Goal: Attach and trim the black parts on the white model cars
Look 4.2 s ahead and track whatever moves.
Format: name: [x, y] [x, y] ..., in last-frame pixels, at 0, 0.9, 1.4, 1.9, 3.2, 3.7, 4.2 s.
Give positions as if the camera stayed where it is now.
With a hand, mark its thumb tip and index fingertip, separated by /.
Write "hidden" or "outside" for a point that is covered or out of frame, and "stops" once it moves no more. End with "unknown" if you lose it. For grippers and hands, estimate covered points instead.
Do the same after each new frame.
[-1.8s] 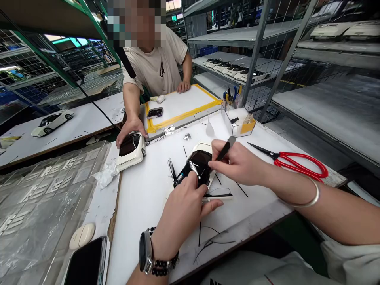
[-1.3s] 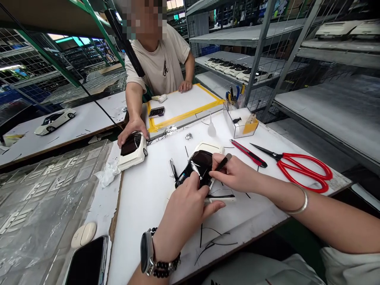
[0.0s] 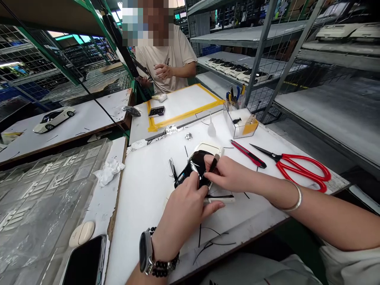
white model car with black roof: [198, 168] [197, 169] [196, 172] [188, 185] [192, 179] stops
black metal tweezers: [213, 165] [236, 149] [258, 113] [298, 135] [316, 169] hidden hidden
left hand: [219, 203]/[205, 196] [218, 203]/[207, 195] [198, 180]/[196, 183] [178, 170]/[180, 173] [210, 187]/[203, 163] [208, 185]/[197, 163] [210, 184]/[198, 164]
right hand: [208, 175]/[210, 174] [218, 159]/[223, 161] [255, 109]/[254, 102] [260, 129]/[266, 119] [278, 146]/[290, 138] unknown

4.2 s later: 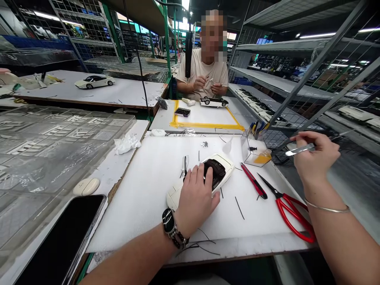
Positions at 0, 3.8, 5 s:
black metal tweezers: hidden [324, 280] [222, 172]
left hand: [215, 190]/[211, 169] [186, 211]/[197, 165] [181, 192]/[196, 162]

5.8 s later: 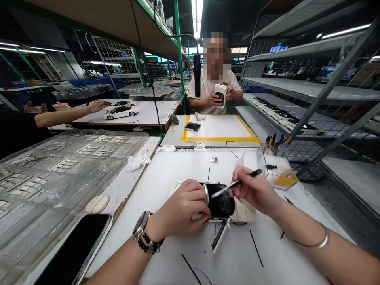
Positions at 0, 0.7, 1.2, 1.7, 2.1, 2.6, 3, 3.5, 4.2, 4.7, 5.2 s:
white model car with black roof: [214, 203] [206, 207] [208, 209] [208, 208] [209, 198] stops
black metal tweezers: [236, 184] [223, 161] [223, 158] [227, 158] [247, 185] [248, 206] [246, 205] [245, 206] [254, 206] stops
thin black trim strip: hidden hidden hidden hidden hidden [230, 223] [232, 230] [234, 233] [240, 233] [240, 242] [240, 241]
left hand: [209, 209]/[208, 216] [210, 210]/[206, 214] [208, 206]/[207, 210] [208, 206]/[206, 209] [213, 203]/[216, 207] [217, 213]/[225, 220] [221, 219]/[226, 227] [223, 223]/[228, 232] [227, 223]/[233, 229] [236, 236]/[238, 244] [236, 236]/[238, 242]
right hand: [238, 170]/[235, 181] [216, 161]/[221, 161] [215, 158]/[219, 158] [220, 159]/[226, 159] [246, 182]/[250, 173] [247, 202]/[249, 195] [244, 202]/[245, 195] [244, 203]/[245, 195] [252, 205]/[253, 195] [255, 204]/[258, 195] [254, 203]/[258, 196]

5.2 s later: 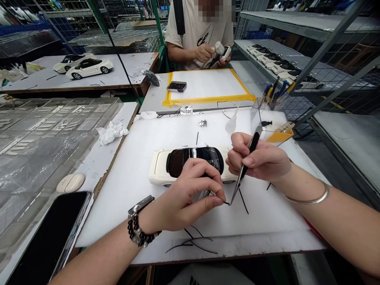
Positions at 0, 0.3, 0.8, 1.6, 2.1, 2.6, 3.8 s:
black metal tweezers: [246, 165] [247, 164] [246, 163] [246, 164] [246, 164] [245, 163] [249, 152]
thin black trim strip: [226, 203] [226, 203] [225, 202] [222, 199] [221, 199] [221, 200] [196, 164]
left hand: [222, 199]/[225, 205] [222, 200]/[223, 207] [222, 200]/[223, 205] [219, 196]/[220, 203] [220, 196]/[220, 204] [220, 197]/[219, 204] [193, 168]/[196, 169]

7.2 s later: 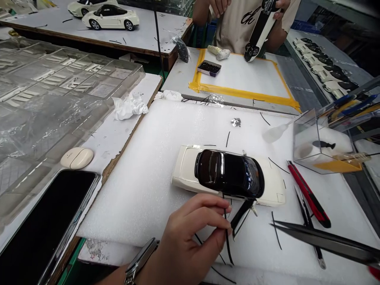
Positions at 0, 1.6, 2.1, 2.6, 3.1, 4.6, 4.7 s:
red-handled scissors: hidden [348, 237] [367, 261] outside stops
small white glue bottle: [274, 134] [274, 134] [274, 147] [275, 167] [277, 206] [280, 138] [271, 133]
thin black trim strip: [226, 226] [223, 200] [223, 213] [220, 210] [220, 206] [225, 206] [224, 205]
left hand: [220, 227]/[233, 234] [214, 224]/[204, 250] [222, 228]/[209, 252] [214, 220]/[205, 247] [217, 222]/[205, 247] [220, 230]/[208, 255] [219, 232]/[208, 254]

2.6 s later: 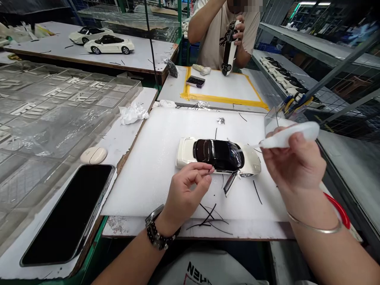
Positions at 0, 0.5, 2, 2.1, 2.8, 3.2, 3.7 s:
black metal tweezers: [280, 187] [280, 187] [280, 187] [280, 187] [269, 167] [261, 150] [257, 151]
small white glue bottle: [247, 142] [246, 159] [250, 125] [243, 123] stops
left hand: [209, 176]/[205, 195] [211, 177]/[205, 195] [214, 185]/[208, 201] [214, 187]/[207, 201] [216, 194]/[210, 204] [216, 198]/[212, 205] [217, 199]/[213, 206]

